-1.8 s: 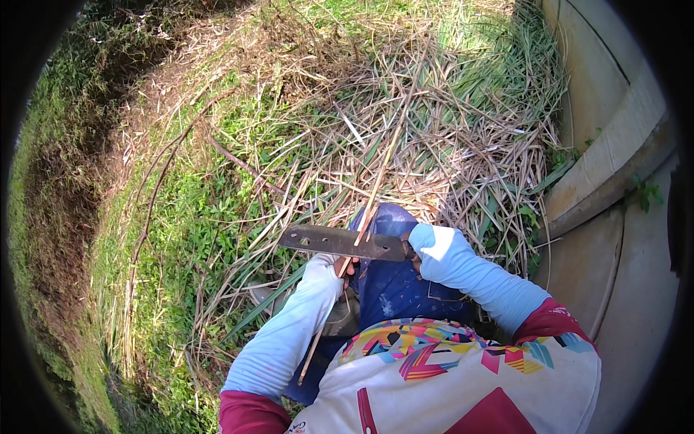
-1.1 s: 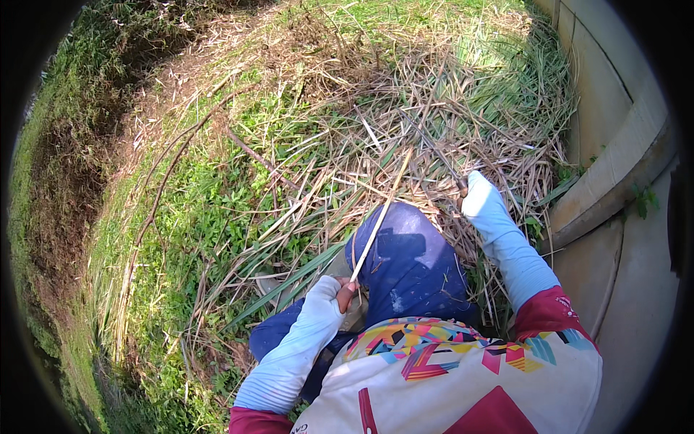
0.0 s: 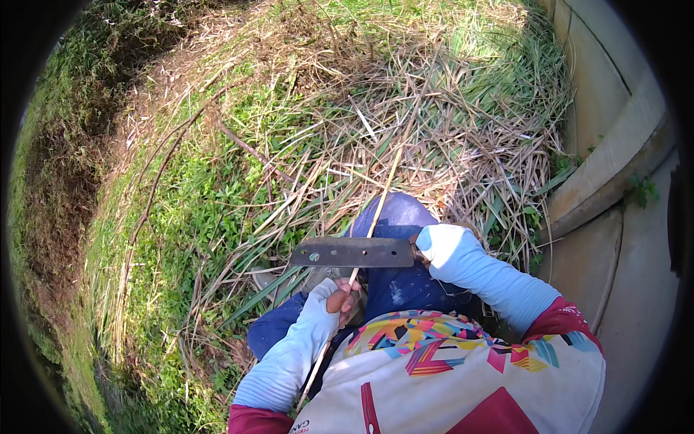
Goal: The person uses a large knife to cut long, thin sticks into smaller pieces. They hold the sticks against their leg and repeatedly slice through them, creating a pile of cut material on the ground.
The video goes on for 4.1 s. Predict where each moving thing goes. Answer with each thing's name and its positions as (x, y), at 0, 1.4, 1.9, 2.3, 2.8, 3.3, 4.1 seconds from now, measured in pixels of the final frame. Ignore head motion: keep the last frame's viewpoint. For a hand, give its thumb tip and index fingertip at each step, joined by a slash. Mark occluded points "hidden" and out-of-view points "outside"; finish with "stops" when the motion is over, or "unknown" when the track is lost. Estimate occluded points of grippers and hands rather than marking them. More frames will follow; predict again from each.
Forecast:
large dark knife with holes in the blade: (367, 253) (426, 154) (458, 148) (384, 232) (476, 166) (429, 172) (497, 142)
long thin tan stick: (373, 226) (394, 192) (411, 197) (412, 200) (413, 195) (404, 192) (410, 208)
left hand: (349, 285)/(357, 289) (349, 273)/(351, 272) (368, 278)/(373, 280) (369, 263)/(373, 266) (357, 279)/(362, 282) (356, 277)/(361, 282) (325, 317)/(324, 310)
right hand: (425, 257)/(419, 244) (454, 197)/(463, 186) (487, 183)/(489, 179) (438, 245)/(436, 231) (480, 197)/(488, 186) (468, 204)/(470, 198) (508, 175)/(511, 171)

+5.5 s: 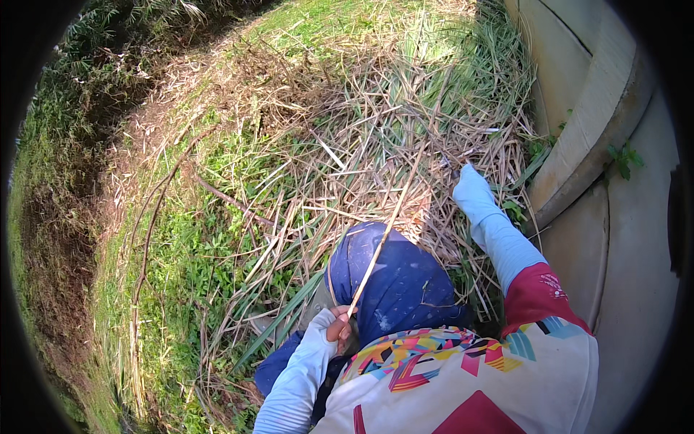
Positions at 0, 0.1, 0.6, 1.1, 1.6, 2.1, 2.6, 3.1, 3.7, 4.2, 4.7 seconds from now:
large dark knife with holes in the blade: (446, 153) (440, 176) (377, 230) (389, 212) (436, 164) (357, 274) (446, 185) (418, 181) (380, 230) (374, 233) (384, 232)
long thin tan stick: (389, 226) (395, 231) (378, 233) (389, 235) (388, 226) (374, 237) (377, 226) (384, 241) (385, 241) (362, 245) (373, 254)
left hand: (347, 312)/(352, 314) (354, 316)/(355, 315) (351, 299)/(355, 302) (353, 313)/(354, 314) (354, 311)/(353, 310) (349, 298)/(349, 297) (346, 308)/(347, 308) (348, 329)/(353, 330) (374, 271)/(377, 271) (334, 303)/(336, 299) (333, 329)/(332, 325)
right hand: (459, 182)/(460, 177) (451, 201)/(455, 192) (433, 244)/(426, 229) (437, 243)/(436, 228) (465, 191)/(466, 184) (417, 275)/(405, 259) (452, 210)/(460, 195) (455, 209)/(457, 200) (426, 244)/(429, 236) (425, 240)/(425, 232) (432, 256)/(431, 238)

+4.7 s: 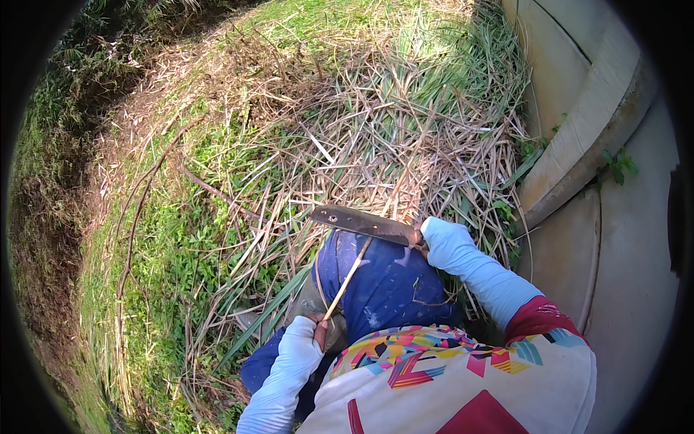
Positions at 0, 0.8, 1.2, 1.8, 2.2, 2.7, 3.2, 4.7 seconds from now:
large dark knife with holes in the blade: (376, 227) (402, 182) (392, 187) (385, 226) (388, 218) (379, 228) (381, 221) (417, 171)
left hand: (323, 325)/(322, 320) (327, 332)/(333, 339) (328, 328)/(337, 331) (313, 346)/(313, 338) (312, 354)/(309, 351) (309, 356)/(307, 359) (305, 361)/(305, 356) (274, 392)/(286, 394)
right hand: (423, 252)/(423, 234) (434, 227)/(434, 212) (431, 228)/(429, 214) (440, 235)/(433, 221) (443, 230)/(438, 222) (434, 242)/(431, 230) (435, 241)/(432, 228) (452, 205)/(452, 194)

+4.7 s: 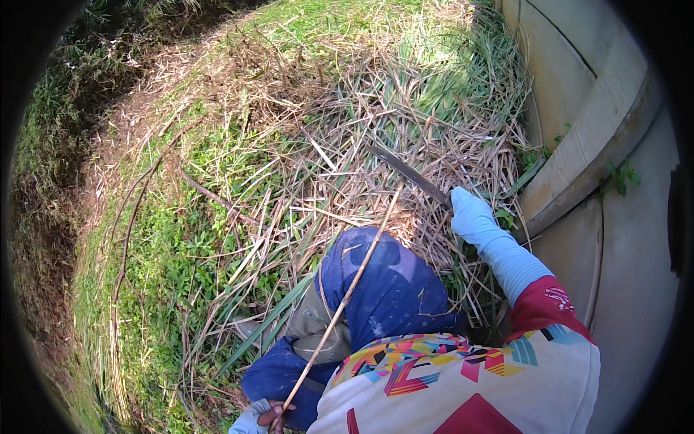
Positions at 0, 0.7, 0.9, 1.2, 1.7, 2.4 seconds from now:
large dark knife with holes in the blade: (420, 180) (390, 207) (441, 148) (372, 253) (372, 256) (415, 189)
long thin tan stick: (361, 269) (376, 243) (377, 253) (371, 253) stops
left hand: (277, 403)/(288, 405) (340, 307)/(338, 306) (334, 334)/(332, 330) (334, 324)/(333, 322) (323, 336)/(324, 336) (316, 337)/(324, 341)
right hand: (454, 214)/(454, 204) (443, 227)/(440, 219) (470, 184)/(471, 180) (430, 264)/(424, 253) (434, 260)/(427, 250) (452, 216)/(451, 209)

